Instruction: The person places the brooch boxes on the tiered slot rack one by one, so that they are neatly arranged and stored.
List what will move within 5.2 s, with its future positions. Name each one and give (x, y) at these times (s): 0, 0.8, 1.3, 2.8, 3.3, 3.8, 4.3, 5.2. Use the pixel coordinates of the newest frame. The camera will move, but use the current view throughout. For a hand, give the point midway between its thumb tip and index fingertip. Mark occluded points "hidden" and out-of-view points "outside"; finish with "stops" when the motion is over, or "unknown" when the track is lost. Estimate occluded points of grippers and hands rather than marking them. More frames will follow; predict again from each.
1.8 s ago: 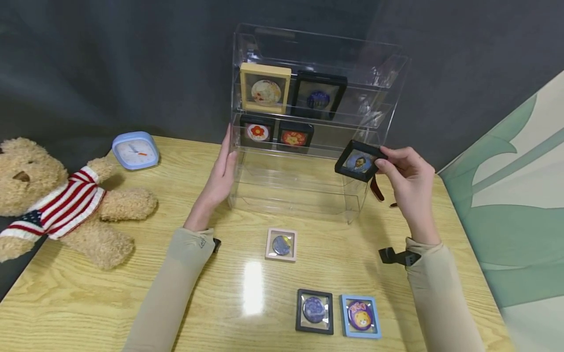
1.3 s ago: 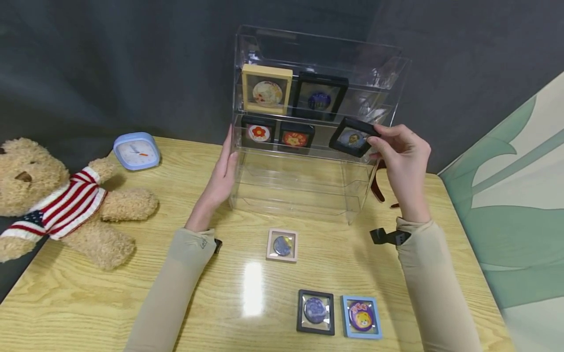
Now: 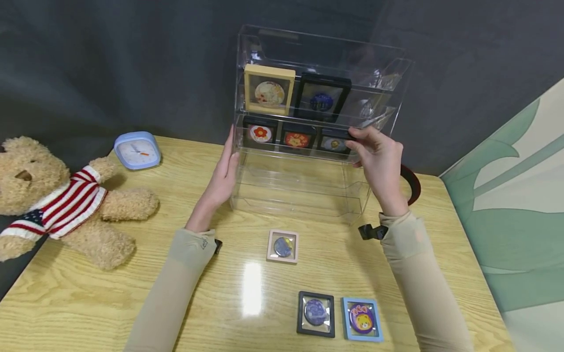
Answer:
pale pink brooch box: (283, 247) (283, 247) (283, 247) (283, 247) (283, 247) (283, 246) (287, 239) (296, 232)
right hand: (352, 137) (344, 136) (348, 134) (299, 223) (300, 239) (297, 248) (303, 239) (312, 227)

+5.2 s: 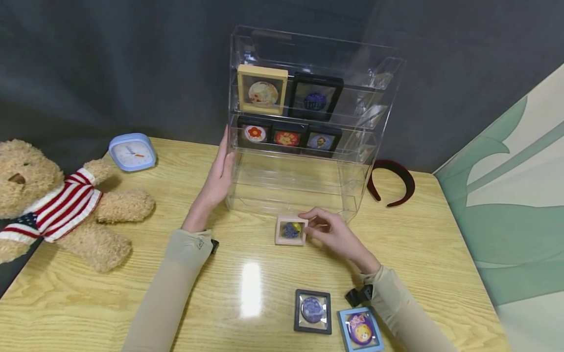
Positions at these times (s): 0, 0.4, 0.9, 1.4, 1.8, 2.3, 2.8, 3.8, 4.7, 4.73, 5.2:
pale pink brooch box: (292, 231) (298, 223) (329, 192) (372, 139) (374, 125) (365, 127) (357, 137) (349, 145) stops
right hand: (308, 226) (316, 217) (351, 187) (398, 135) (401, 122) (390, 121) (378, 128) (372, 135) (390, 209) (389, 214) (383, 275)

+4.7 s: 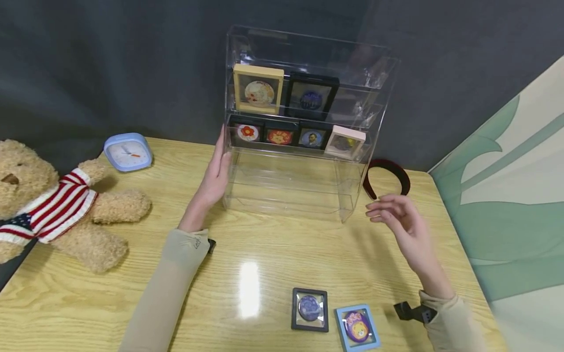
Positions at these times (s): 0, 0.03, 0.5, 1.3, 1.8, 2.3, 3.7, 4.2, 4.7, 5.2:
light blue brooch box with cartoon badge: (357, 328) (357, 328) (357, 328) (357, 328) (355, 325) (360, 302) (358, 246) (350, 225) (327, 197) (304, 177)
right hand: (386, 207) (385, 212) (380, 273) (367, 314) (366, 317) (372, 297) (378, 241) (371, 218) (348, 191) (324, 169)

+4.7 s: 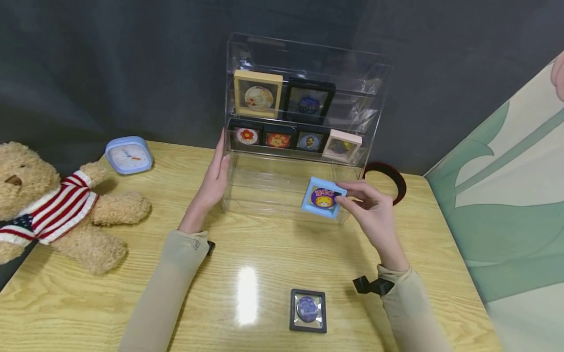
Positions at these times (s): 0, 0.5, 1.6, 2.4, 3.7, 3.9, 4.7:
light blue brooch box with cartoon badge: (324, 198) (302, 179) (269, 162) (253, 166) (245, 171) stops
right hand: (345, 192) (321, 171) (285, 156) (267, 162) (260, 167) (260, 167) (307, 156)

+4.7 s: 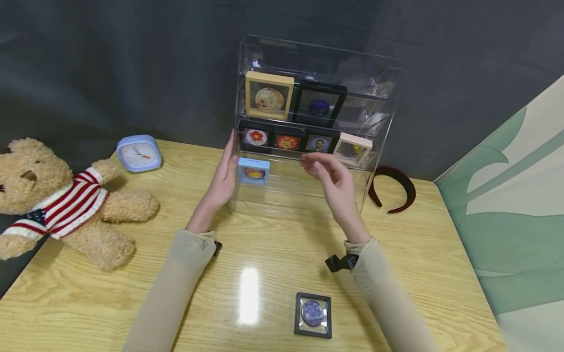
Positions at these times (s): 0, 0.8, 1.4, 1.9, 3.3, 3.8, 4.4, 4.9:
black brooch box with blue-purple badge: (313, 315) (313, 315) (313, 315) (313, 315) (320, 289) (321, 282) (322, 267) (322, 253)
right hand: (317, 159) (362, 244) (341, 287) (331, 312) (340, 288) (339, 286) (342, 265) (343, 251)

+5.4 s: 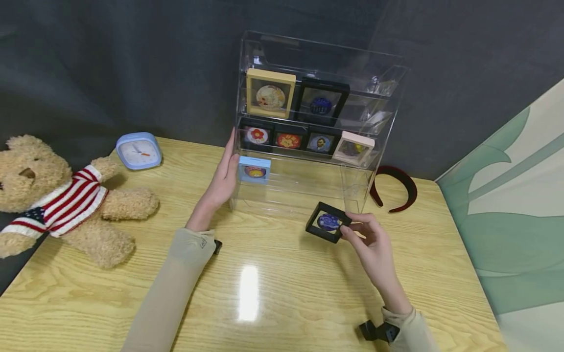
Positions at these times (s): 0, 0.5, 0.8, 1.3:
black brooch box with blue-purple badge: (328, 223) (321, 196) (313, 180) (298, 169)
right hand: (350, 224) (343, 196) (334, 180) (317, 170)

